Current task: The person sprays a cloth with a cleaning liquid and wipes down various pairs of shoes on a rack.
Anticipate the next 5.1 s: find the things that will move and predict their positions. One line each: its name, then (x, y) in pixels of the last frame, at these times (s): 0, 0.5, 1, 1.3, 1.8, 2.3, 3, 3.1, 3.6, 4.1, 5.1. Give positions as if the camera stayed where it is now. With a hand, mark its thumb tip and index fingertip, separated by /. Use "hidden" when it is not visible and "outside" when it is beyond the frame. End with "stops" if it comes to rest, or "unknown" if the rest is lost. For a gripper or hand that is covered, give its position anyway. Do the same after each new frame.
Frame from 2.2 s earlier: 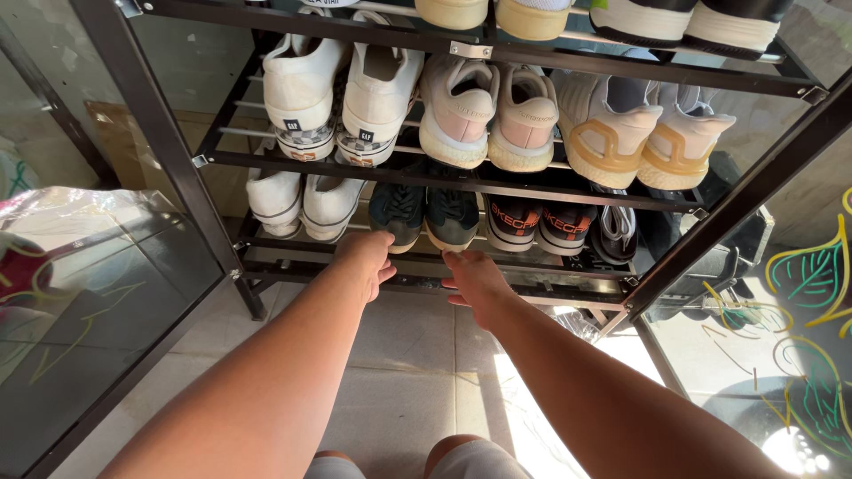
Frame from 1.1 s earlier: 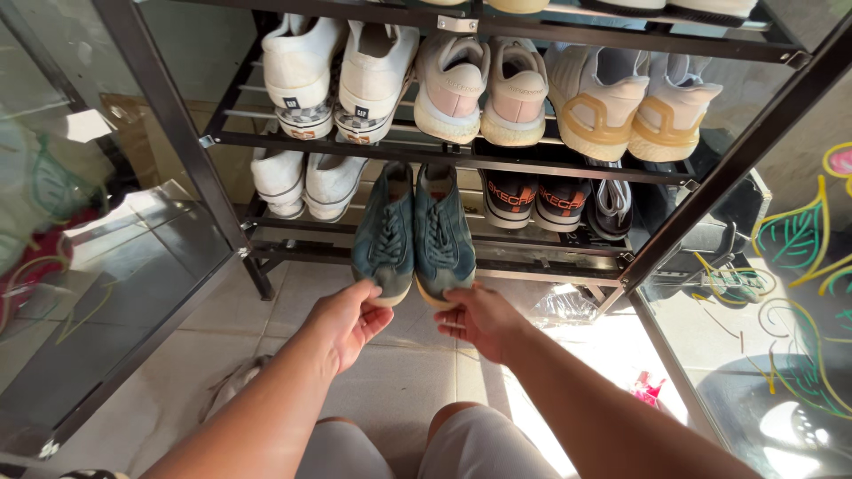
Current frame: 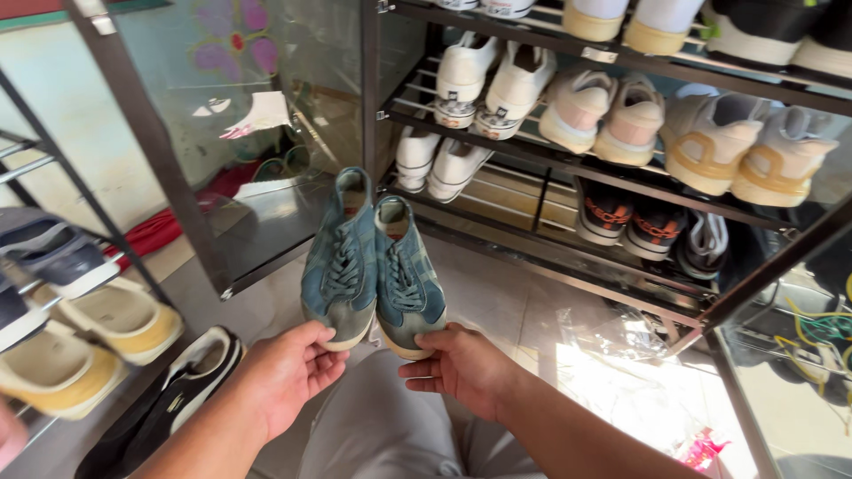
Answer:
teal lace-up sneaker: (341, 263) (266, 332) (308, 303) (366, 275) (423, 287) (272, 356) (249, 329) (253, 330) stops
teal lace-up sneaker: (406, 279) (340, 326) (381, 308) (428, 289) (479, 303) (337, 342) (308, 330) (310, 333) (325, 369) stops
left hand: (327, 331)/(334, 340) (271, 417)/(281, 418) (304, 383)/(310, 384) (362, 344)/(368, 345) (422, 331)/(429, 338) (279, 389)/(291, 391) (242, 351)/(247, 355) (242, 358)/(240, 364) (365, 260)/(357, 258) (465, 133)/(455, 108) (480, 90)/(458, 56)
right hand: (420, 335)/(409, 335) (369, 379)/(370, 372) (400, 368)/(399, 359) (446, 344)/(440, 337) (507, 334)/(493, 351) (364, 351)/(359, 370) (306, 366)/(300, 374) (299, 370)/(304, 372) (382, 273)/(386, 263) (493, 158)/(511, 126) (497, 115)/(525, 80)

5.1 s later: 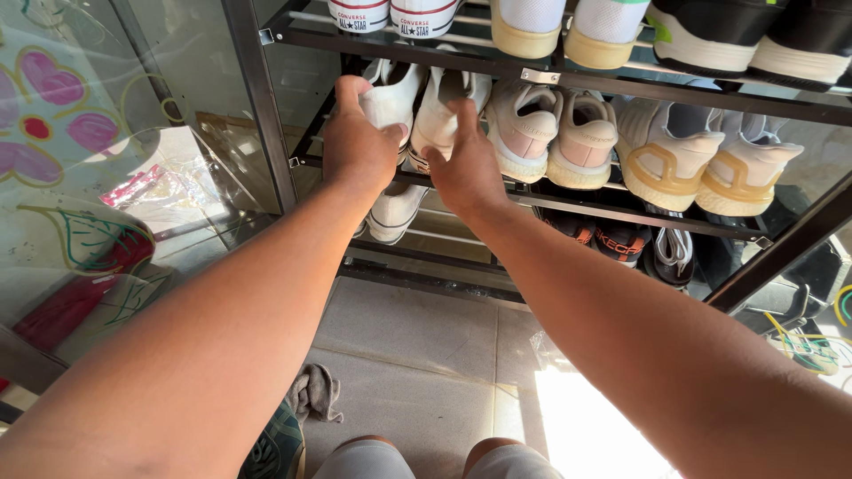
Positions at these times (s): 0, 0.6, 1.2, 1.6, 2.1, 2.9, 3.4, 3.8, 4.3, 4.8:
cream canvas sneaker with navy heel label: (389, 96) (382, 144) (361, 365) (353, 381) (364, 330) (373, 341) stops
cream canvas sneaker with navy heel label: (446, 109) (454, 151) (445, 356) (403, 382) (409, 341) (419, 347) stops
checkered slip-on shoe: (382, 144) (382, 144) (382, 144) (382, 144) (382, 144) (382, 144) (389, 118) (385, 133) (394, 235) (434, 377)
checkered slip-on shoe: (418, 160) (418, 160) (418, 160) (418, 160) (418, 160) (418, 160) (437, 124) (438, 137) (471, 235) (549, 398)
left hand: (402, 125)/(366, 88) (405, 237)/(377, 205) (384, 452)/(339, 391) (359, 424)/(340, 380) (363, 368)/(358, 340) (391, 201)/(375, 158) (403, 154)/(384, 110) (402, 175)/(381, 146) (403, 303)/(370, 290) (445, 399)/(449, 402)
right hand: (428, 152)/(454, 107) (436, 242)/(459, 197) (425, 461)/(445, 400) (396, 440)/(403, 391) (405, 380)/(403, 362) (416, 206)/(425, 160) (423, 168)/(436, 123) (417, 190)/(439, 156) (446, 306)/(478, 280) (562, 389)/(551, 394)

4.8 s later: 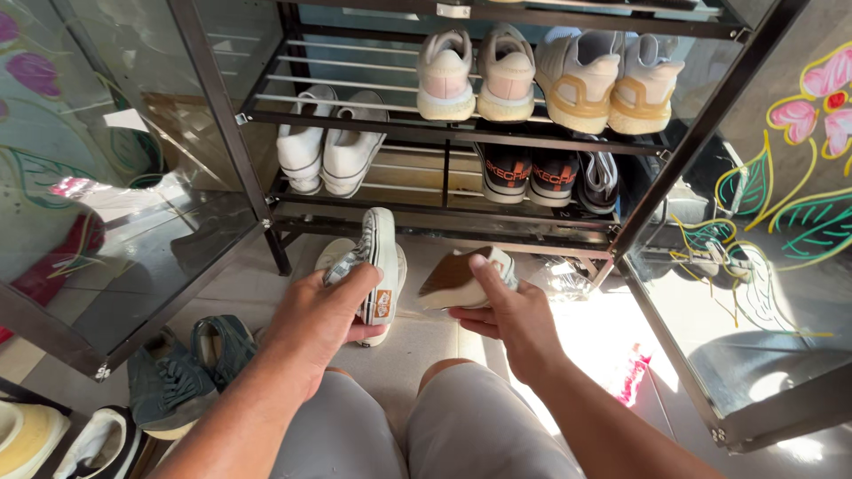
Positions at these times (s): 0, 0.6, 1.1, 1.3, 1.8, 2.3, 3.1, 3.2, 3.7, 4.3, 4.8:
checkered slip-on shoe: (373, 270) (427, 281) (428, 282) (426, 283) (421, 318) stops
checkered slip-on shoe: (469, 277) (514, 269) (478, 273) (467, 273) (459, 299) stops
white slip-on with dark sole stripe: (304, 137) (304, 137) (304, 137) (304, 137) (304, 137) (298, 122) (304, 150) (311, 168) (395, 200) (458, 204) (461, 289)
white slip-on with dark sole stripe: (353, 141) (353, 141) (353, 141) (353, 141) (353, 141) (353, 141) (349, 151) (355, 171) (442, 227) (516, 245) (510, 248)
left hand: (374, 270)/(384, 284) (442, 299)/(417, 295) (444, 316)/(429, 289) (439, 318)/(428, 294) (385, 236)/(369, 219) (320, 177)/(284, 129) (317, 201)/(302, 184) (324, 223)/(308, 209) (397, 299)/(392, 282) (493, 315)/(493, 300) (482, 281)/(460, 260)
right hand: (476, 265)/(476, 282) (508, 299)/(532, 279) (473, 324)/(475, 291) (456, 330)/(461, 294) (413, 253)/(420, 233) (346, 205)/(356, 173) (345, 203)/(355, 181) (353, 224)/(363, 204) (433, 306)/(439, 285) (519, 325)/(525, 301) (517, 312)/(520, 280)

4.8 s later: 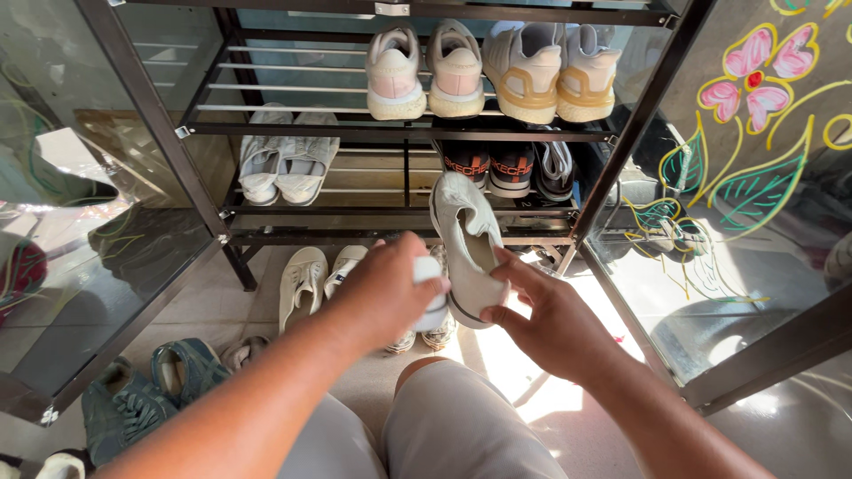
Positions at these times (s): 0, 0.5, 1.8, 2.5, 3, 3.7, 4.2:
white slip-on with dark sole stripe: (426, 293) (346, 262) (322, 316) (321, 313) (388, 278) (220, 363) outside
white slip-on with dark sole stripe: (469, 247) (427, 252) (393, 291) (377, 263) (400, 314) (308, 336) outside
left hand: (445, 283)/(422, 264) (396, 199)/(376, 185) (397, 271)/(388, 263) (335, 198)/(358, 235) (366, 345)/(356, 308) (231, 394)/(221, 359) outside
right hand: (482, 311)/(483, 279) (451, 224)/(440, 229) (373, 242)/(377, 254) (450, 278)/(439, 287) (450, 265)/(440, 271) (387, 278)/(379, 282) (168, 373)/(188, 337)

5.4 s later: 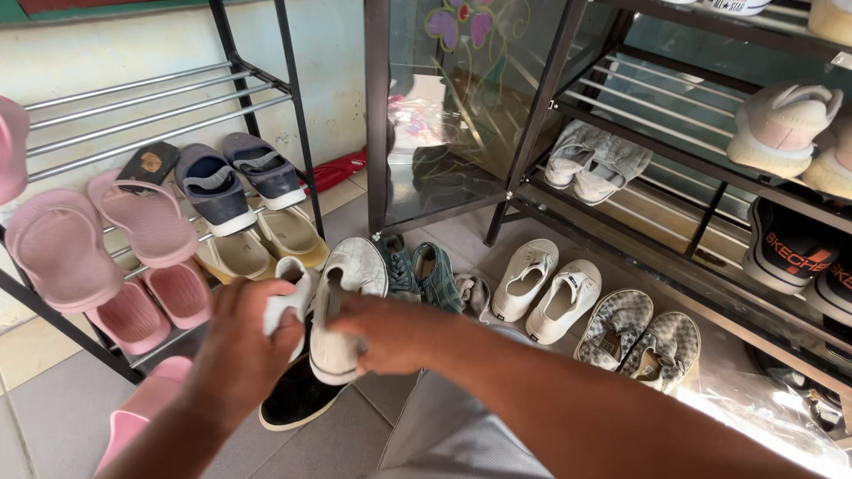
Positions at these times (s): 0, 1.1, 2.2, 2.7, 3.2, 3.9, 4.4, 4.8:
white slip-on with dark sole stripe: (289, 299) (292, 355) hidden hidden (284, 299) stops
white slip-on with dark sole stripe: (346, 306) (362, 330) hidden (382, 291) stops
worn grey-white laceless sneaker: (572, 154) (572, 154) (567, 154) (574, 160) (616, 229) (602, 254) (604, 254) (614, 261)
worn grey-white laceless sneaker: (612, 169) (612, 169) (613, 177) (616, 189) (656, 272) (652, 304) (656, 317) (653, 315)
left hand: (295, 316)/(285, 284) (361, 309)/(360, 295) (592, 216)/(597, 178) (593, 209)/(595, 188) (603, 297)/(618, 253) (593, 284)/(597, 273) (603, 293)/(572, 255) (640, 292)/(596, 266)
right hand: (361, 369)/(325, 328) (387, 340)/(379, 300) (623, 307)/(631, 290) (636, 294)/(640, 285) (638, 296)/(620, 295) (643, 336)/(630, 335) (651, 335)/(633, 341) (643, 349)/(633, 342)

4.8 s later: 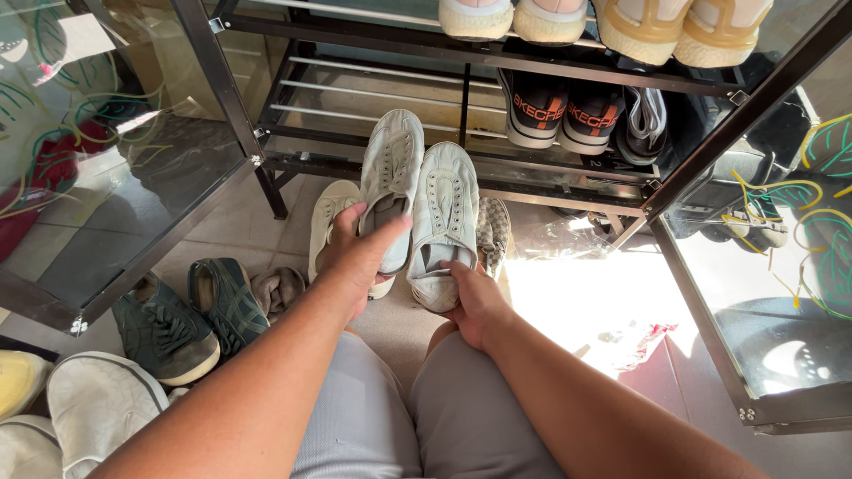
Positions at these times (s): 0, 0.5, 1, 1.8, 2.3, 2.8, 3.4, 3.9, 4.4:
worn grey-white laceless sneaker: (390, 184) (386, 206) (331, 238) (347, 202) (368, 179) (371, 170) (373, 165) (373, 163) (372, 155)
worn grey-white laceless sneaker: (443, 224) (444, 226) (431, 242) (438, 223) (429, 199) (431, 190) (432, 164) (434, 145) (433, 146)
left hand: (407, 223)/(366, 207) (386, 244)/(377, 244) (324, 263)/(324, 269) (337, 224)/(339, 230) (357, 210)/(357, 216) (366, 200)/(365, 211) (373, 161)/(362, 188) (384, 168)/(365, 194) (383, 148)/(370, 176)
right hand: (447, 263)/(439, 258) (445, 266)/(445, 256) (448, 270)/(439, 261) (453, 251)/(443, 246) (439, 222)/(440, 225) (442, 206)/(439, 214) (440, 181)/(471, 197) (396, 215)/(396, 153) (397, 194)/(394, 150)

